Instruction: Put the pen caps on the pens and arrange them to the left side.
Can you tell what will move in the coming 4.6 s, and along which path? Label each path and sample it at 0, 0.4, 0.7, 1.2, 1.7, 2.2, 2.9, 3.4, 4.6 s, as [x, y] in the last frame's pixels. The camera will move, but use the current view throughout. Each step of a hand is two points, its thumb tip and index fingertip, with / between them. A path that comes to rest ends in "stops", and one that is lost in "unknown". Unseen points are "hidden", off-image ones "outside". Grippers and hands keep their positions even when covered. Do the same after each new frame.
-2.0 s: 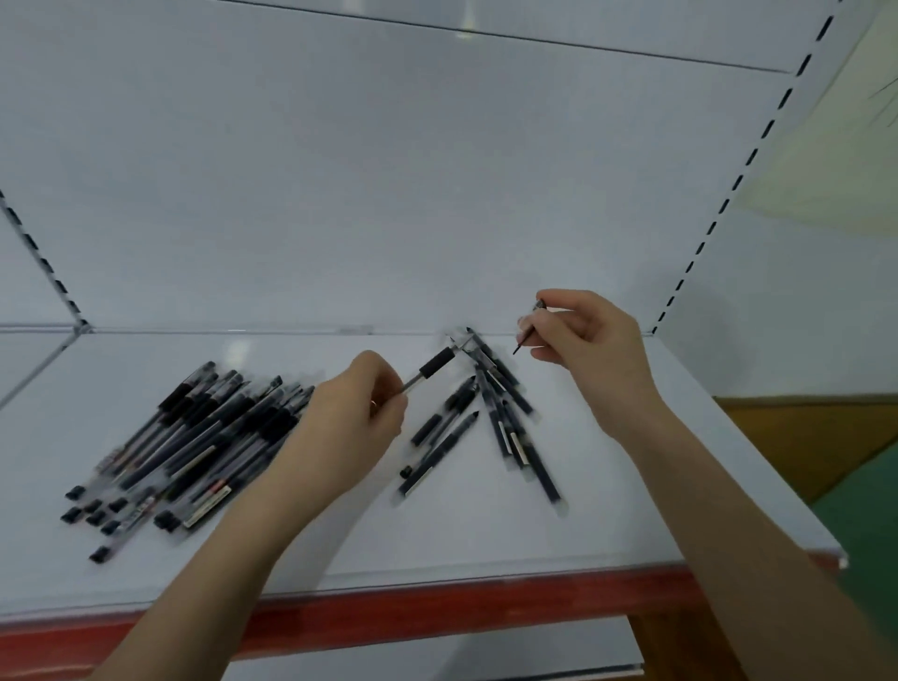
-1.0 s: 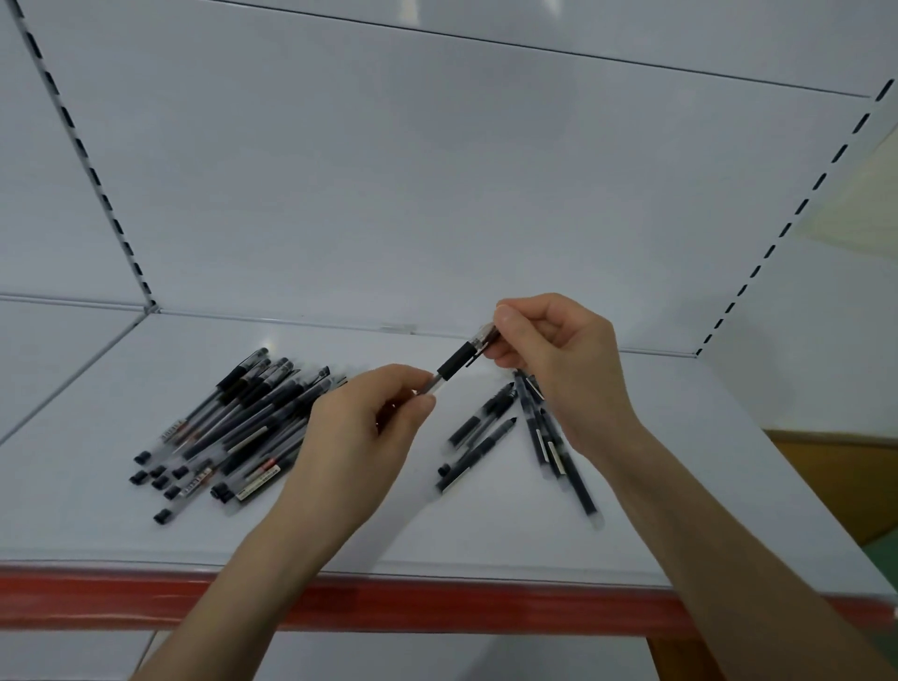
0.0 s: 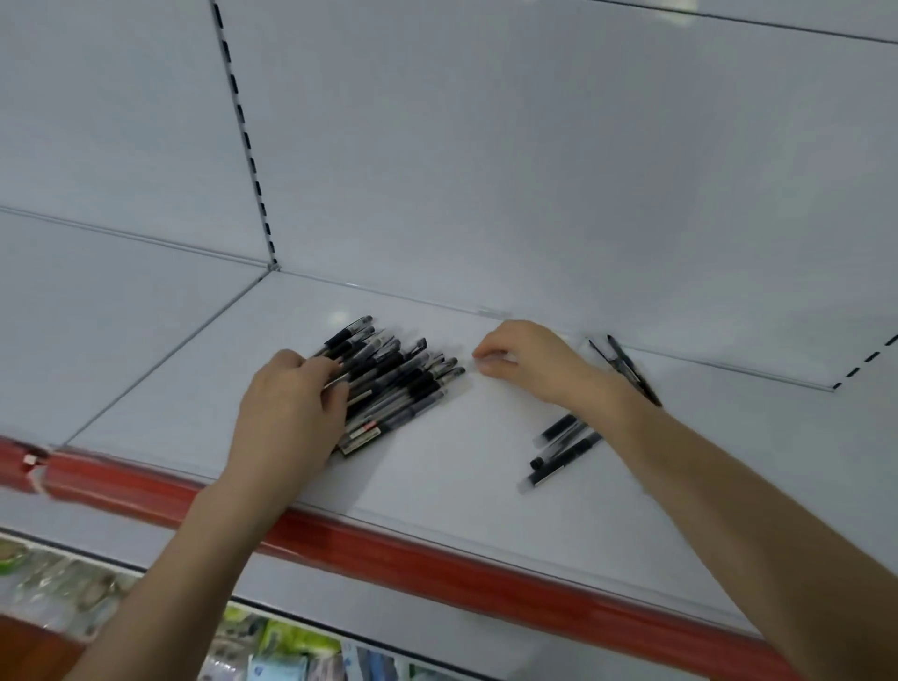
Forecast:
black barrel pen: [564, 459] [564, 459] [564, 459] [590, 405] [562, 381] [552, 384] [418, 419] [420, 420] hidden
translucent pen cap: [481, 364] [617, 322] [734, 384] [722, 366] [652, 311] [612, 329] [451, 402] [448, 404] hidden
gray pen with label: [557, 428] [557, 428] [557, 428] [557, 428] [557, 428] [557, 428] [557, 428] [557, 428] [566, 368]
translucent pen cap: [494, 312] [494, 312] [494, 312] [494, 312] [494, 312] [494, 312] [494, 312] [497, 319] [673, 344]
left hand: [334, 380]/[327, 369] [479, 393]/[481, 394] [593, 433]/[573, 430] [589, 411]/[576, 423] [560, 390]/[552, 408] [552, 388]/[556, 398] [401, 445]/[396, 443] [416, 432]/[407, 420] [535, 386]/[539, 384]
right hand: [480, 360]/[474, 354] [612, 313]/[611, 311] [736, 374]/[741, 362] [730, 359]/[736, 336] [657, 306]/[662, 280] [622, 325]/[625, 304] [533, 304]/[523, 300] [497, 317]/[500, 313] [673, 345]/[664, 325]

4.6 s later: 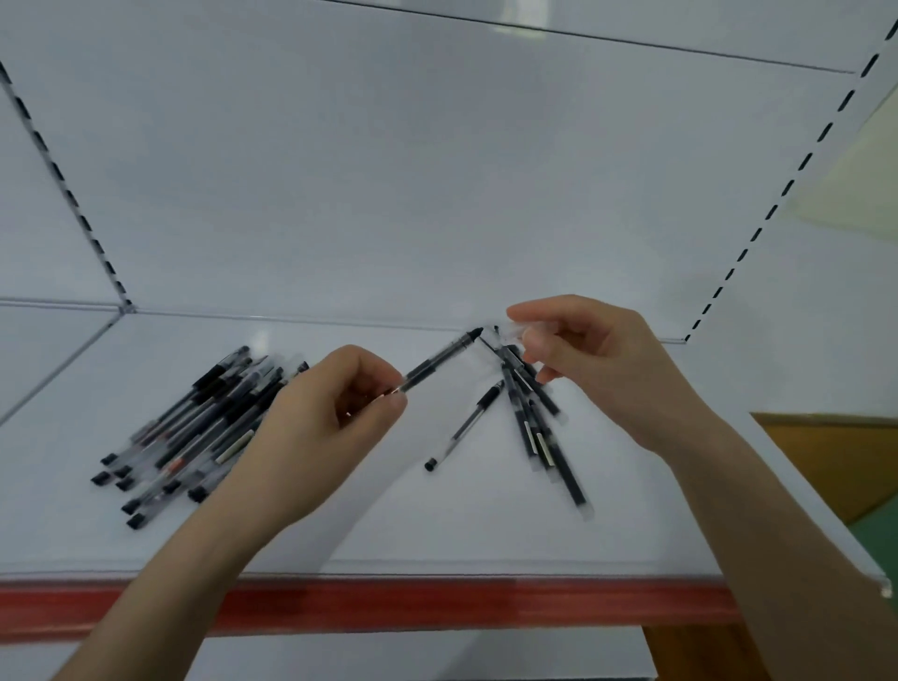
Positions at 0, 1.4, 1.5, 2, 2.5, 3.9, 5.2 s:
gray pen with label: [425, 369] [411, 377] [412, 380] [411, 387] [335, 436] hidden hidden
translucent pen cap: [516, 330] [484, 330] [483, 336] [465, 348] [395, 398] hidden hidden
clear pen with black grip: [464, 427] [464, 427] [464, 427] [464, 427] [464, 427] [415, 394] [418, 400]
translucent pen cap: hidden hidden hidden hidden hidden [517, 290] [532, 317]
left hand: [401, 392]/[402, 391] [386, 403]/[389, 399] [387, 407]/[390, 404] [392, 408]/[402, 403] [330, 449]/[330, 449] [403, 410]/[418, 406] [411, 414]/[421, 418]
right hand: [521, 330]/[506, 313] [490, 334]/[487, 324] [479, 338]/[482, 327] [462, 336]/[461, 332] [478, 357]/[474, 363] [513, 287]/[509, 282] [537, 318]/[522, 308]

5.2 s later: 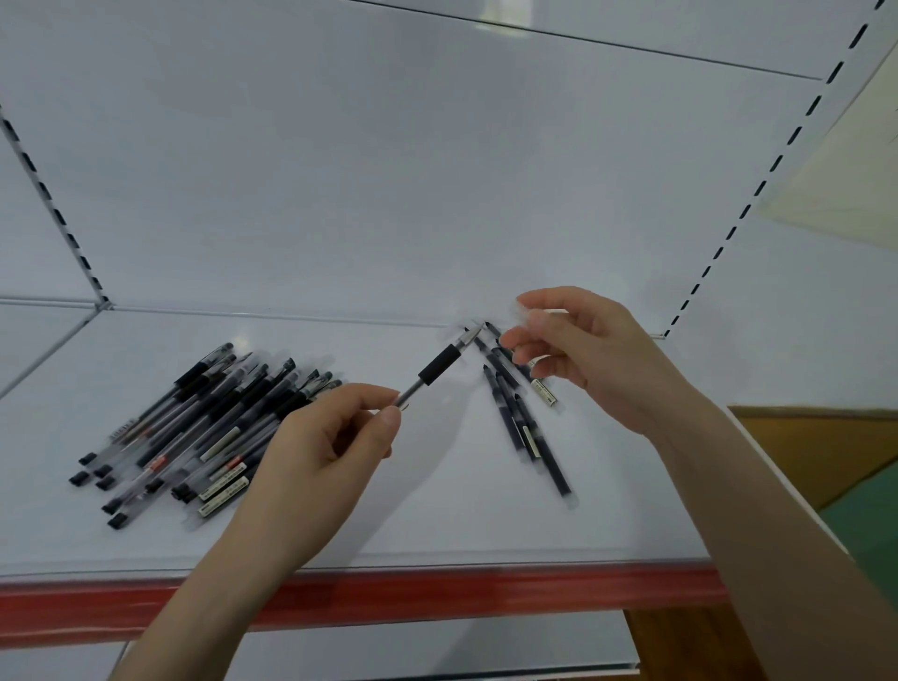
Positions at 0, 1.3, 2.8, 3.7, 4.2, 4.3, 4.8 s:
clear pen with black grip: [408, 393] [413, 399] [388, 388] [349, 376] [357, 379] [358, 379] [365, 376]
translucent pen cap: [519, 312] [473, 336] [475, 328] [470, 323] [477, 313] stops
left hand: [400, 407]/[411, 411] [402, 410]/[421, 406] [395, 397]/[396, 391] [348, 394]/[359, 388] [361, 390]/[367, 386] [364, 391]/[367, 387] [371, 387]/[374, 386]
right hand: [524, 313]/[509, 303] [483, 317]/[482, 316] [494, 329]/[478, 316] [467, 325]/[477, 316] [491, 309]/[470, 304] [493, 304]/[470, 306] [486, 313]/[474, 293]

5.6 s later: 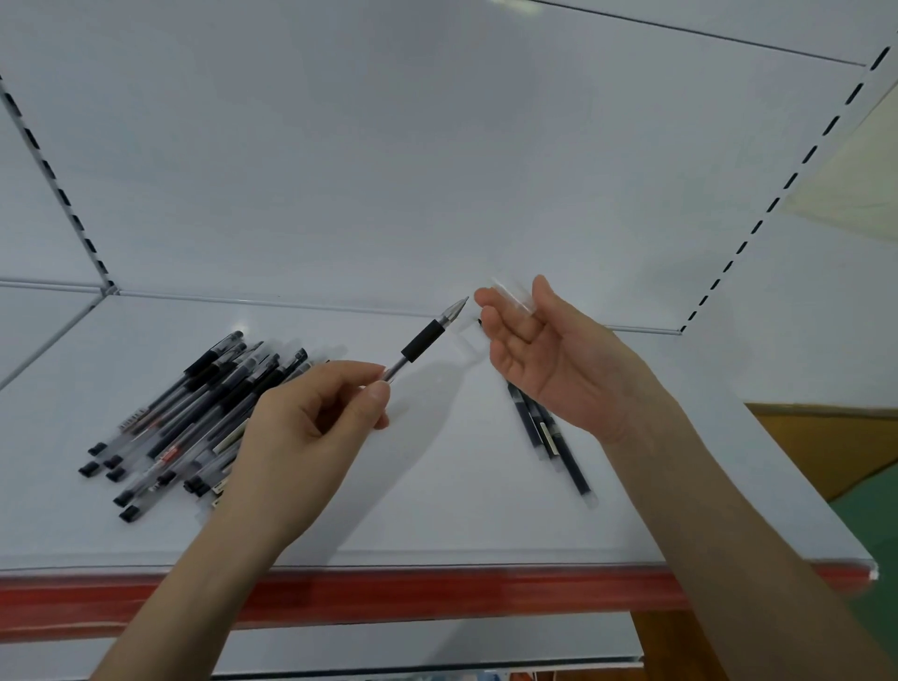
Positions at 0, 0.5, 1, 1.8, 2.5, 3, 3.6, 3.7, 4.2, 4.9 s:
clear pen with black grip: [391, 371] [383, 374] [409, 391] [414, 390] [429, 406] [406, 426] [427, 413] [422, 409] [373, 398] [388, 391]
translucent pen cap: [512, 293] [518, 309] [510, 304] [483, 316] [496, 341] [584, 353] [606, 421] [608, 437] stops
left hand: [386, 389]/[397, 378] [389, 384]/[392, 381] [413, 401]/[414, 400] [407, 403]/[421, 399] [419, 412]/[441, 420] [395, 421]/[399, 417] [409, 414]/[415, 408] [401, 411]/[411, 408] [358, 406]/[367, 397] [373, 403]/[379, 393]
right hand: [527, 275]/[490, 289] [516, 302]/[522, 318] [518, 288]/[503, 299] [489, 318]/[493, 282] [514, 317]/[503, 317] [587, 334]/[583, 336] [591, 404]/[589, 408] [586, 399]/[581, 393] [554, 338]/[549, 341] [524, 320]/[518, 324]

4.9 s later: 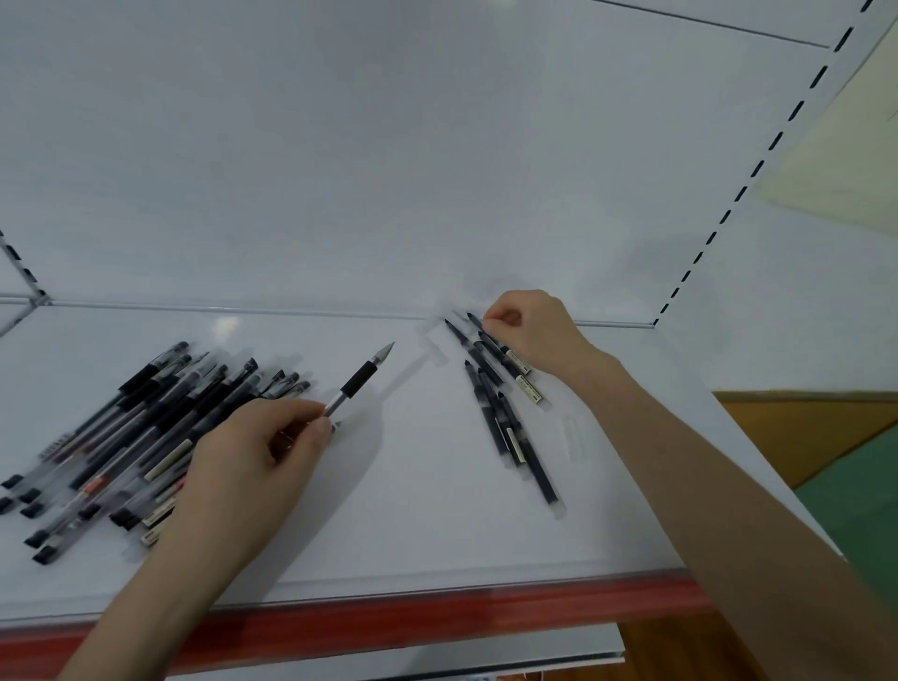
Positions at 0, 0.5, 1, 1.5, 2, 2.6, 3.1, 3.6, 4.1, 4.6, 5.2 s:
clear pen with black grip: [333, 406] [341, 399] [350, 401] [365, 407] [360, 425] [349, 440] [344, 453] [276, 526] [276, 526] hidden hidden
translucent pen cap: [572, 438] [572, 438] [572, 438] hidden hidden hidden hidden [600, 408] [548, 385] [466, 311] [441, 335]
pen cap with black clip: hidden hidden [513, 310] [473, 297] [427, 345] [421, 397] [377, 417] hidden hidden hidden hidden
black barrel pen: [535, 468] [535, 468] [535, 468] [535, 468] [535, 468] [535, 468] [534, 444] [443, 426] [425, 404] [406, 402] [396, 407]
gray pen with label: [502, 348] [534, 359] [536, 373] stops
black barrel pen: [507, 364] [534, 379] stops
left hand: [323, 417]/[330, 405] [332, 409]/[339, 398] [348, 408]/[360, 402] [367, 420]/[382, 416] [366, 432]/[380, 422] [344, 442]/[347, 443] [364, 458]/[356, 445] [457, 389]/[454, 417] [445, 394]/[458, 412] [420, 402]/[438, 407] [412, 406]/[431, 413]
right hand: [490, 319]/[485, 323] [516, 331]/[516, 339] [503, 283]/[499, 295] [490, 259]/[487, 260] [439, 312]/[433, 314] [515, 351]/[509, 361] [539, 455]/[562, 468] [592, 392]/[588, 398] [545, 371]/[545, 361] [479, 298]/[475, 272] [460, 325]/[449, 299]

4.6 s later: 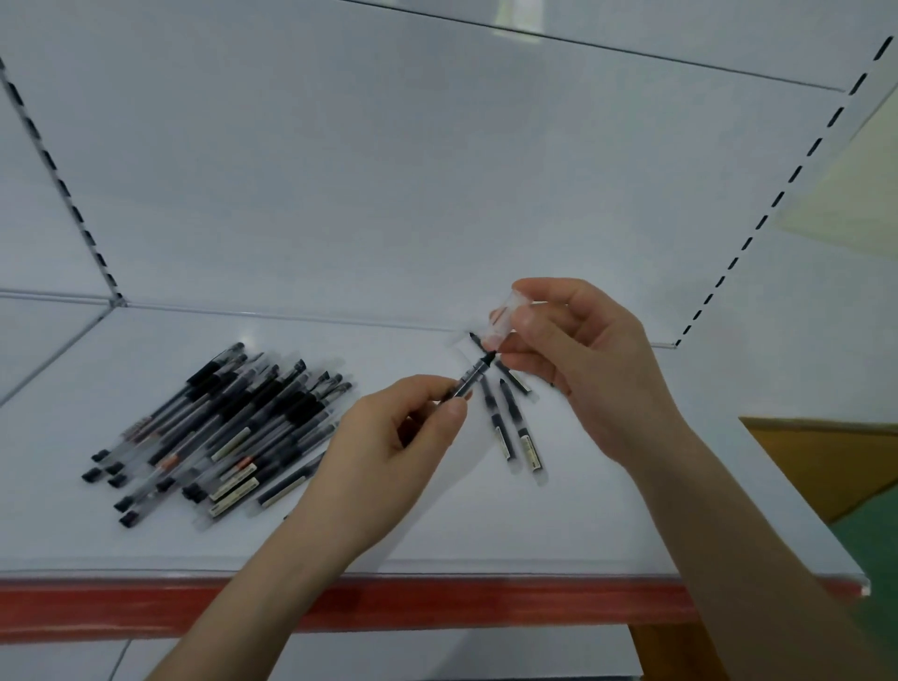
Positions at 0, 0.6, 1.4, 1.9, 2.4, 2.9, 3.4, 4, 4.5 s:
translucent pen cap: [505, 319] [485, 339] [460, 397] [426, 421] hidden hidden hidden hidden hidden
black barrel pen: [449, 397] [439, 401] [408, 441] [389, 452] hidden hidden hidden hidden hidden
gray pen with label: [498, 420] [498, 420] [498, 420] [498, 420] [498, 420] [498, 384] [461, 353] [435, 367] [436, 381]
translucent pen cap: hidden hidden [464, 358] [462, 354] [550, 315] [603, 352] [533, 287] [521, 310] [502, 331]
left hand: [460, 399]/[477, 404] [454, 402]/[470, 410] [428, 428]/[420, 434] [380, 459]/[371, 448] [480, 393]/[466, 396] [479, 393]/[469, 400] [451, 375]/[452, 377] [431, 382]/[425, 384] [427, 402]/[425, 388]
right hand: [515, 309]/[513, 287] [498, 332]/[490, 309] [530, 349]/[526, 340] [464, 347]/[468, 344] [547, 306]/[548, 301] [606, 345]/[609, 324] [547, 271]/[535, 261] [510, 308]/[510, 268] [505, 346]/[496, 312]

